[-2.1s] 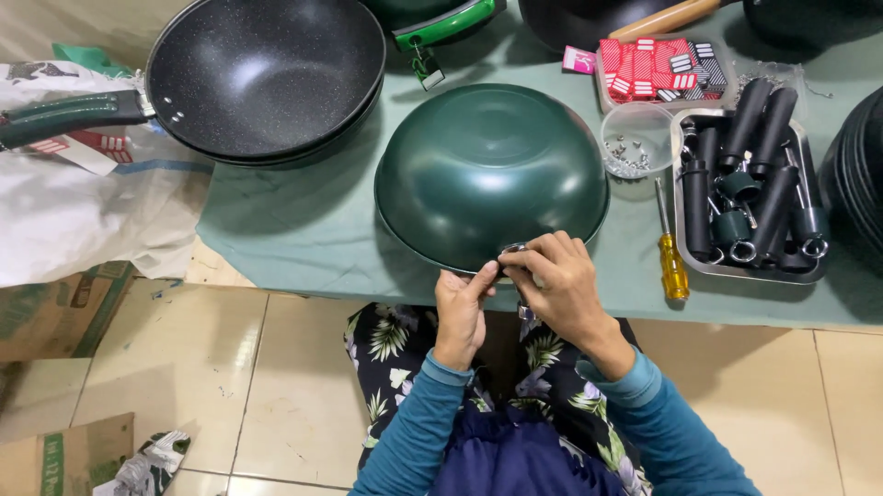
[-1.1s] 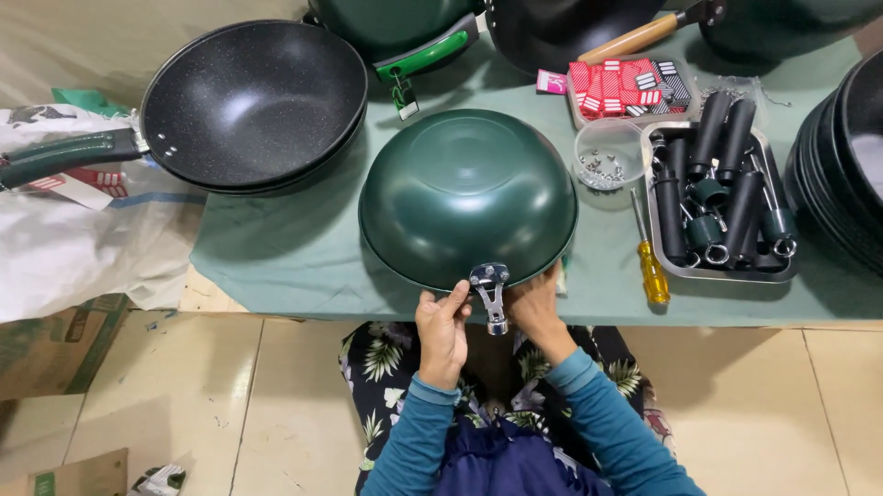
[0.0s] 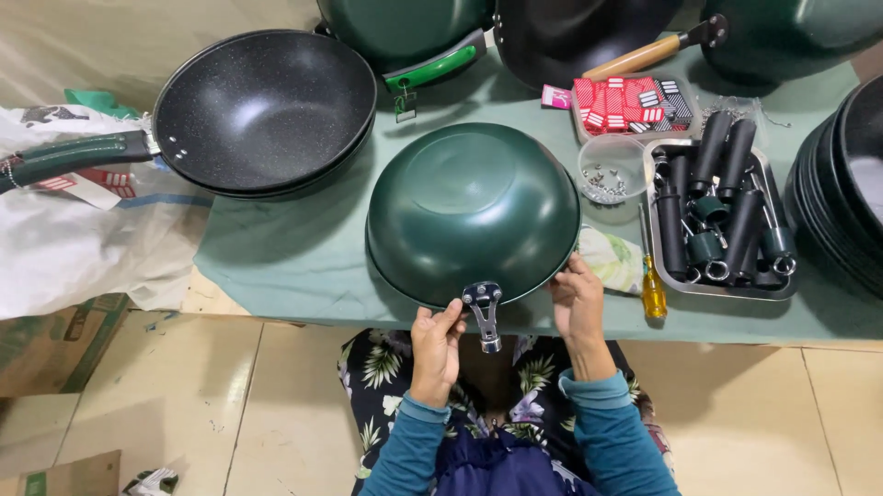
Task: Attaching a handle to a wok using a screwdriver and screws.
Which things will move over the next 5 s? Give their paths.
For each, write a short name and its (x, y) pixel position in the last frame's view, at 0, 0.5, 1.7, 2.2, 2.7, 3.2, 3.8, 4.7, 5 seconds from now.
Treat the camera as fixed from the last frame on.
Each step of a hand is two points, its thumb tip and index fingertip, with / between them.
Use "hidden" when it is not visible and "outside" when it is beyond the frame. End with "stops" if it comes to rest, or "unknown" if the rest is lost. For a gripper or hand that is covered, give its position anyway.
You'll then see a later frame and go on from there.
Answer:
green wok with black interior and metal bracket: (473, 216) (476, 242) (469, 228) (468, 216) (481, 219) stops
yellow-handled screwdriver: (650, 270) (650, 270) (650, 270) (650, 270) (650, 270) (650, 270) (652, 266) (667, 366) (611, 307)
left hand: (457, 299)/(443, 296) (411, 334)/(351, 305) (369, 304)/(373, 300) (398, 288)/(388, 289) (406, 264)/(404, 279) (451, 336)/(464, 332) (651, 295)/(645, 277) (563, 304)/(575, 295) (498, 328)/(512, 320)
right hand: (558, 279)/(558, 246) (557, 337)/(547, 286) (542, 284)/(565, 265) (567, 286)/(579, 260) (577, 275)/(591, 251) (607, 296)/(607, 272) (645, 302)/(651, 283) (702, 421)/(698, 389) (654, 353)/(645, 324)

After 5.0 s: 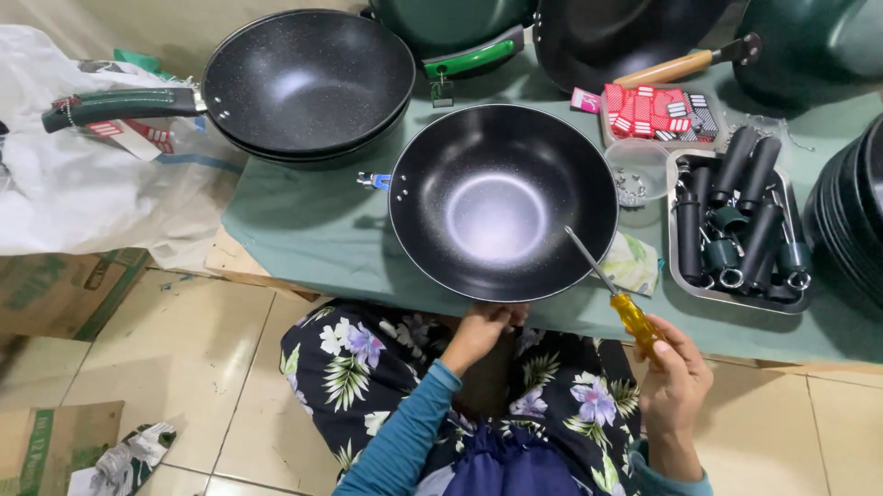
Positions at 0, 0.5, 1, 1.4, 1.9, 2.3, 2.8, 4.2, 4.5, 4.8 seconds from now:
green wok with black interior and metal bracket: (502, 203) (506, 197) (504, 207) (509, 211) stops
yellow-handled screwdriver: (622, 302) (509, 216) (472, 179) stops
left hand: (509, 314)/(523, 308) (375, 215)/(374, 200) (390, 196)/(396, 192) (391, 201)/(392, 192) (393, 203)/(394, 195) stops
right hand: (660, 348)/(654, 320) (542, 232)/(536, 214) (505, 184)/(498, 170) (504, 187)/(497, 171) (514, 179)/(517, 151) (518, 180)/(514, 158) (521, 177)/(519, 155) (527, 171)/(519, 168) (524, 179)/(523, 155) (527, 169)/(518, 162)

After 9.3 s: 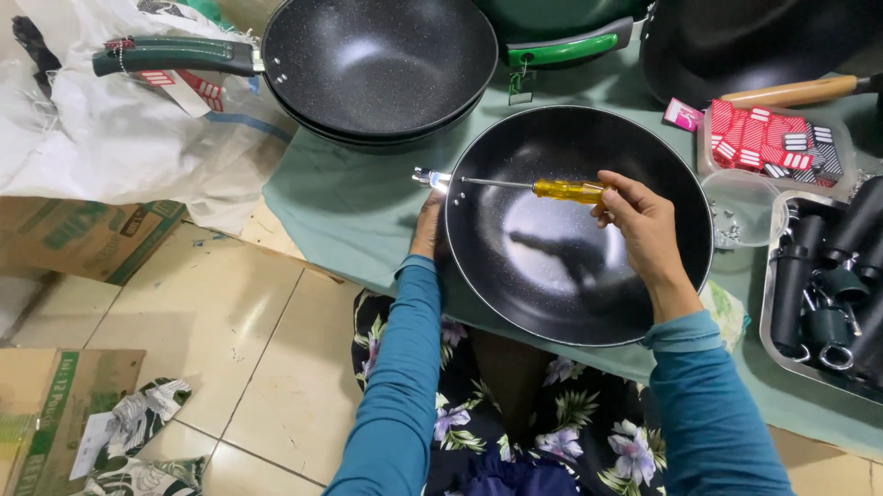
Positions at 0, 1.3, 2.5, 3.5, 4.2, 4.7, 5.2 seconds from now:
left hand: (449, 207)/(449, 195) (446, 202)/(447, 192) (447, 201)/(448, 189) (446, 196)/(456, 190) (457, 195)/(459, 193) stops

